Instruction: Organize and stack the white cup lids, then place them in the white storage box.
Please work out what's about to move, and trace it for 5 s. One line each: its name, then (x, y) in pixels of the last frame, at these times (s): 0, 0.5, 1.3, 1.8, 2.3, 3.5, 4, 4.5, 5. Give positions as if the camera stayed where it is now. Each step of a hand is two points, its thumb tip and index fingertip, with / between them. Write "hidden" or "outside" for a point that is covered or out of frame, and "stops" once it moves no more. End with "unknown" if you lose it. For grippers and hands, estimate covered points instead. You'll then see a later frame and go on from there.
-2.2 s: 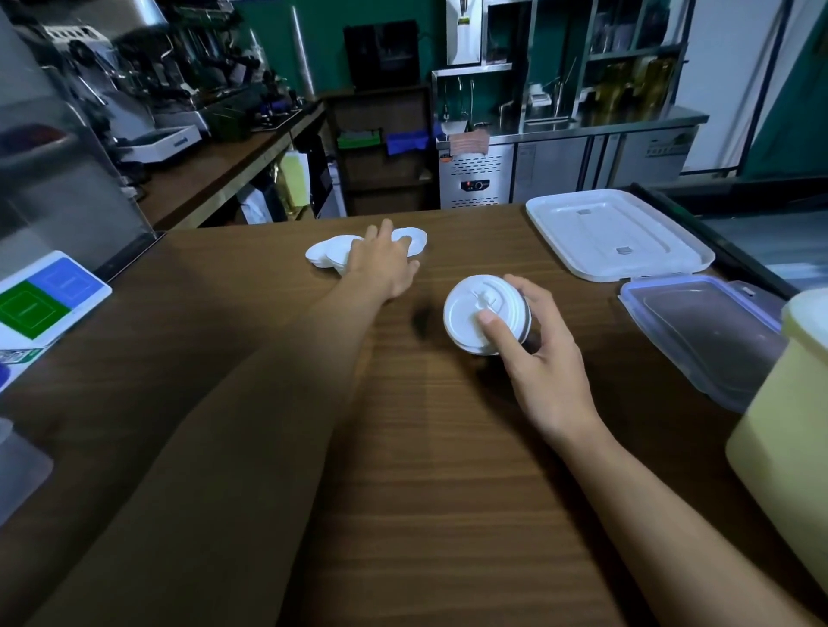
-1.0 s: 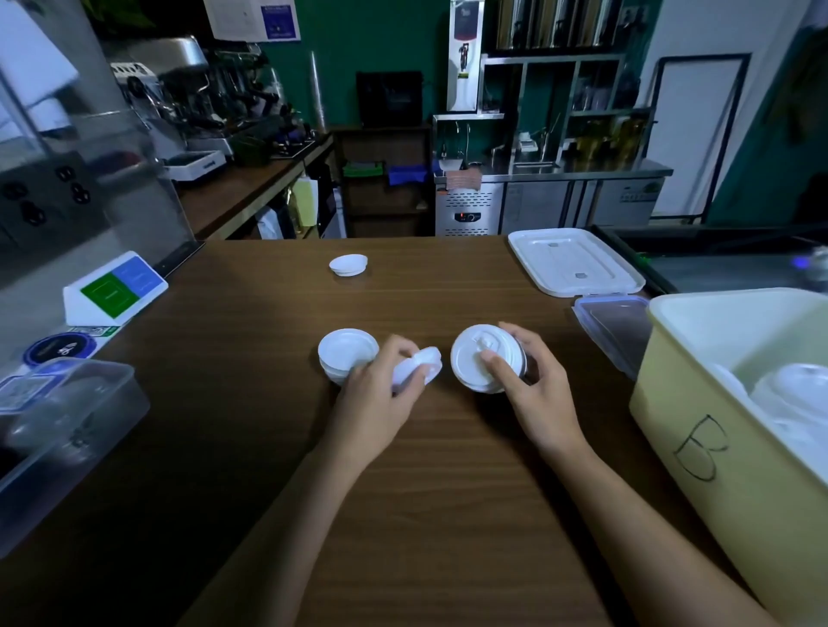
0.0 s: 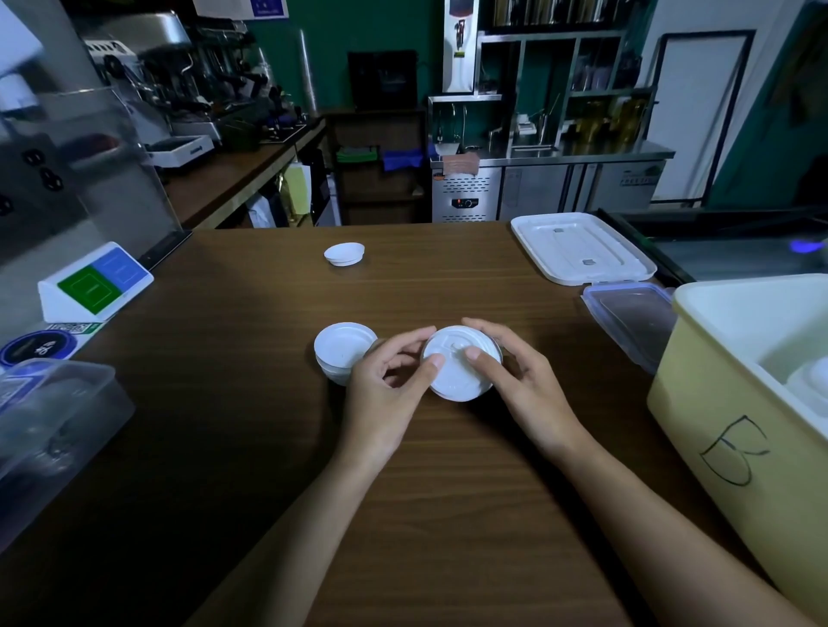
stack of white cup lids: (462, 363) (459, 364) (466, 354) (486, 342) (481, 353) (462, 366) (460, 358) (473, 350) (486, 344)
white cup lid: (462, 362) (459, 362) (466, 353) (481, 340) hidden hidden hidden hidden hidden
white cup lid: (344, 344) (344, 344) (390, 346) (411, 343) (444, 365) (463, 365) (461, 357) (472, 349) hidden
white cup lid: hidden hidden hidden (394, 358) (394, 358) (394, 358) (394, 358) (405, 355) (442, 346)
left hand: (438, 357)/(431, 328) (441, 354)/(438, 338) (394, 378)/(396, 360) (402, 355)/(405, 342) (432, 358)/(428, 312) (455, 364)/(442, 331) (438, 357)/(424, 328) (389, 381)/(402, 372) (418, 356)/(414, 319)
right hand: (464, 351)/(457, 325) (470, 354)/(461, 327) (467, 357)/(478, 312) (478, 343)/(492, 309) (472, 341)/(462, 318) (474, 351)/(462, 323) (465, 355)/(461, 322) (473, 346)/(475, 318) (480, 336)/(479, 305)

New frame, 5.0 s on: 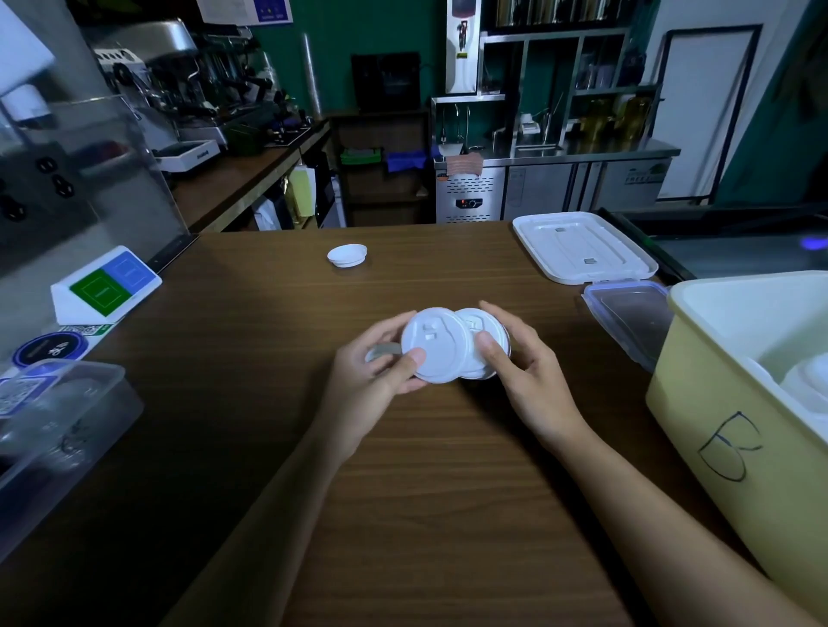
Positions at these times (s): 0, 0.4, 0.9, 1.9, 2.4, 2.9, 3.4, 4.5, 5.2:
stack of white cup lids: (484, 343) (456, 355) (456, 362) (467, 348) (464, 360) (455, 363) (453, 367) (474, 348) (476, 358)
white cup lid: (436, 344) (456, 354) (454, 362) (462, 349) hidden hidden hidden hidden hidden
white cup lid: (380, 352) (380, 352) (380, 352) (393, 344) (420, 369) (443, 361) (452, 368) (472, 353) hidden
white cup lid: hidden hidden hidden (398, 377) hidden hidden hidden (407, 374) (430, 365)
left hand: (417, 355)/(413, 318) (440, 361)/(432, 317) (434, 355)/(431, 331) (389, 348)/(390, 329) (408, 342)/(422, 315) (431, 352)/(412, 342) (435, 358)/(445, 323) (400, 397)/(391, 391) (409, 361)/(431, 312)
right hand: (478, 335)/(477, 305) (466, 347)/(458, 318) (468, 351)/(455, 327) (466, 350)/(470, 315) (459, 351)/(450, 323) (460, 349)/(448, 325) (457, 364)/(450, 332) (480, 340)/(479, 319) (467, 348)/(460, 320)

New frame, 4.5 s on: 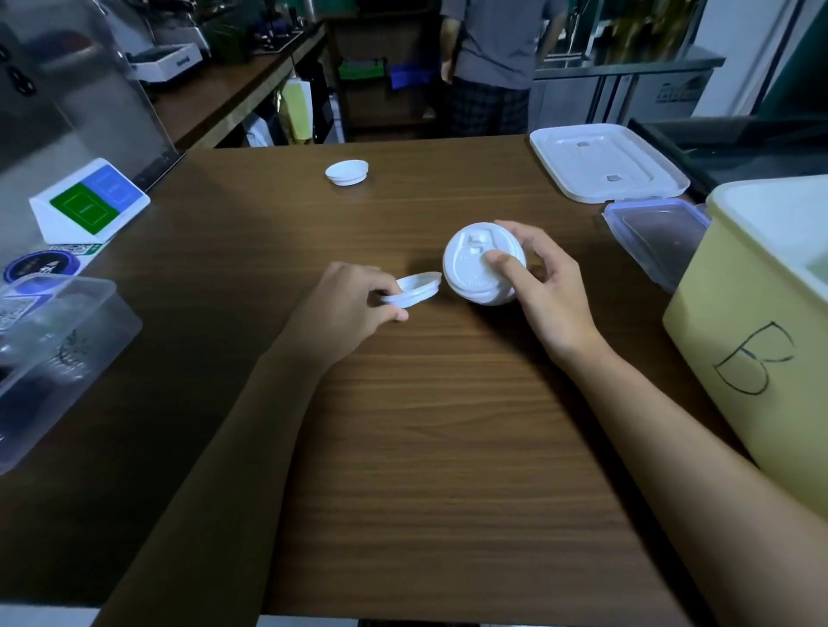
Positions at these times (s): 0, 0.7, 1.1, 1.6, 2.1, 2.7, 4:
stack of white cup lids: (484, 264) (486, 272) (461, 282) (463, 284) (459, 235) (462, 233) (455, 281)
white cup lid: (411, 290) (436, 276) (460, 281) (463, 279) (458, 228) (461, 226) hidden
white cup lid: (347, 172) (347, 172) (347, 172) (347, 172) (347, 172) (361, 175) (445, 262)
left hand: (404, 316)/(395, 309) (414, 274)/(438, 220) (440, 272)/(442, 223) (449, 264)/(453, 256) (389, 214)/(383, 201) (352, 187)/(356, 176) (411, 272)/(413, 241)
right hand: (490, 254)/(490, 232) (477, 261)/(469, 231) (468, 263)/(455, 246) (474, 265)/(458, 249) (465, 221)/(461, 205) (471, 221)/(468, 201) (472, 255)/(455, 238)

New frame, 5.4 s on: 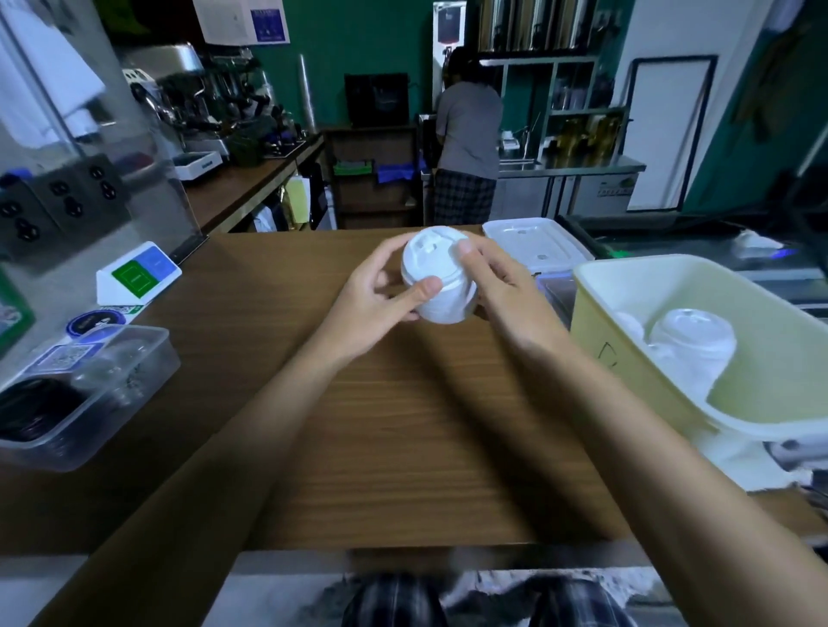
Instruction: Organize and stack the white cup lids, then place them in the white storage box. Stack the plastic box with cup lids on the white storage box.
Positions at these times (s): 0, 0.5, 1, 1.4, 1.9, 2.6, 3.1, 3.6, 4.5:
stack of white cup lids: (440, 275) (720, 243) (803, 362) (732, 393) (745, 405) (759, 409) (759, 409) (759, 409) hidden
white cup lid: (436, 255) (749, 199) outside (745, 370) (759, 388) (764, 394) hidden hidden hidden
white storage box marked B: (705, 362) (705, 362) (705, 362) (705, 362) (705, 362) (705, 362) (655, 381) (454, 352) (369, 269)
left hand: (438, 280)/(425, 237) (745, 219)/(693, 205) (820, 311)/(749, 334) (696, 340)/(718, 362) (682, 336)/(716, 361) (671, 322)/(693, 347) (582, 330)/(604, 332) (400, 359)/(408, 352) (340, 261)/(339, 258)
right hand: (459, 242)/(442, 237) (733, 298)/(710, 198) (817, 413)/(755, 303) (759, 405)/(735, 350) (753, 430)/(726, 351) (760, 385)/(740, 369) (652, 393)/(659, 380) (491, 381)/(482, 370) (413, 261)/(410, 244)

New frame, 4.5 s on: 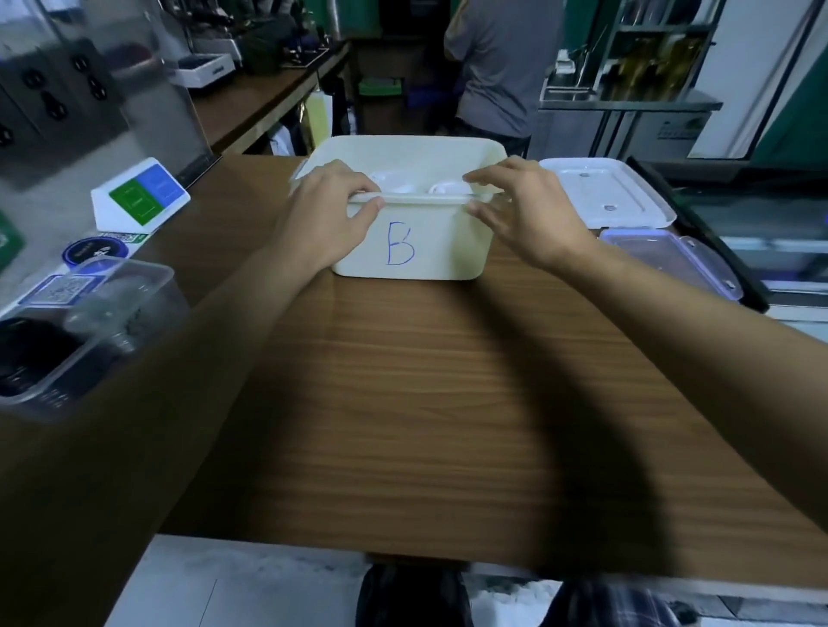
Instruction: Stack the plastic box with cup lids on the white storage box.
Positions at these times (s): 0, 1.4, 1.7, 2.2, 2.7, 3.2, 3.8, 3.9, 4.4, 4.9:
white rectangular box lid: (608, 193) (591, 192) (614, 182) (644, 166) (620, 133) (445, 100) (408, 164) (409, 164) (410, 167) (409, 175)
left hand: (379, 199)/(377, 195) (564, 216)/(567, 212) (595, 183)/(591, 169) (593, 141)/(586, 136) (565, 120)/(557, 113) (318, 94)/(323, 84) (312, 152)/(301, 160) (313, 151)/(304, 162) (324, 161)/(300, 170) (333, 155)/(288, 158)
right hand: (471, 205)/(468, 182) (628, 229)/(624, 205) (654, 195)/(639, 188) (713, 164)/(730, 158) (663, 117)/(701, 76) (556, 131)/(605, 81) (495, 155)/(509, 159) (496, 154)/(507, 162) (492, 162)/(506, 172) (490, 168)/(508, 182)

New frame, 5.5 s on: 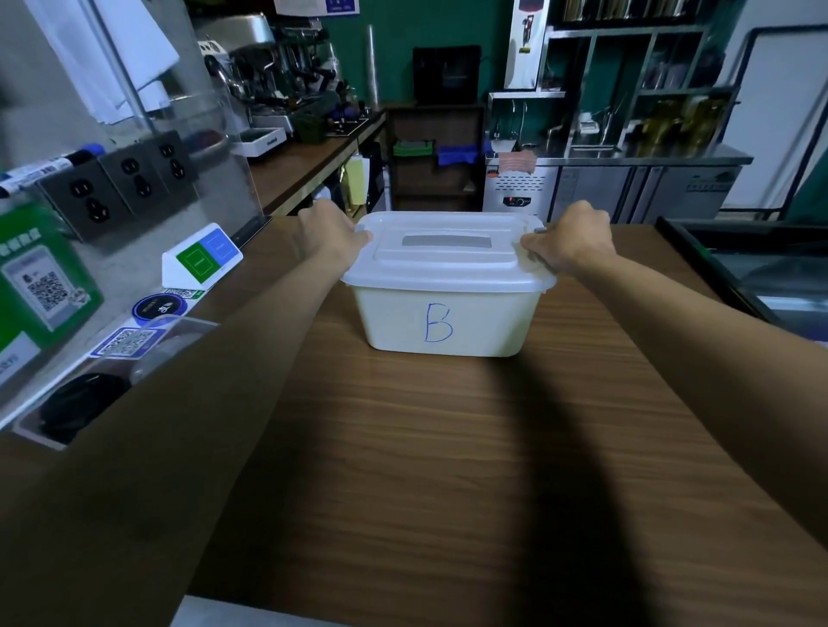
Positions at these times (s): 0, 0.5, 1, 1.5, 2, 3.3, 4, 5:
white rectangular box lid: (448, 249) (459, 253) (461, 264) stops
clear plastic box with cup lids: (103, 388) (103, 388) (103, 388) (101, 407) (154, 386) (475, 223) (457, 224) (457, 224)
clear lid with blue rim: (704, 352) (704, 352) (704, 352) (704, 352) (704, 352) (704, 352) (723, 349) (648, 293)
left hand: (370, 231)/(354, 234) (387, 246)/(376, 234) (241, 324)/(219, 289) (124, 441)/(93, 380) (105, 436)/(86, 378) (454, 205)/(461, 170) (674, 382)/(698, 358) (570, 337)/(561, 326)
right hand: (523, 240)/(547, 247) (549, 243)/(557, 260) (346, 315)/(357, 267) (191, 408)/(219, 315) (222, 394)/(251, 338) (566, 259)/(599, 196) (731, 424)/(728, 373) (740, 219)/(821, 230)

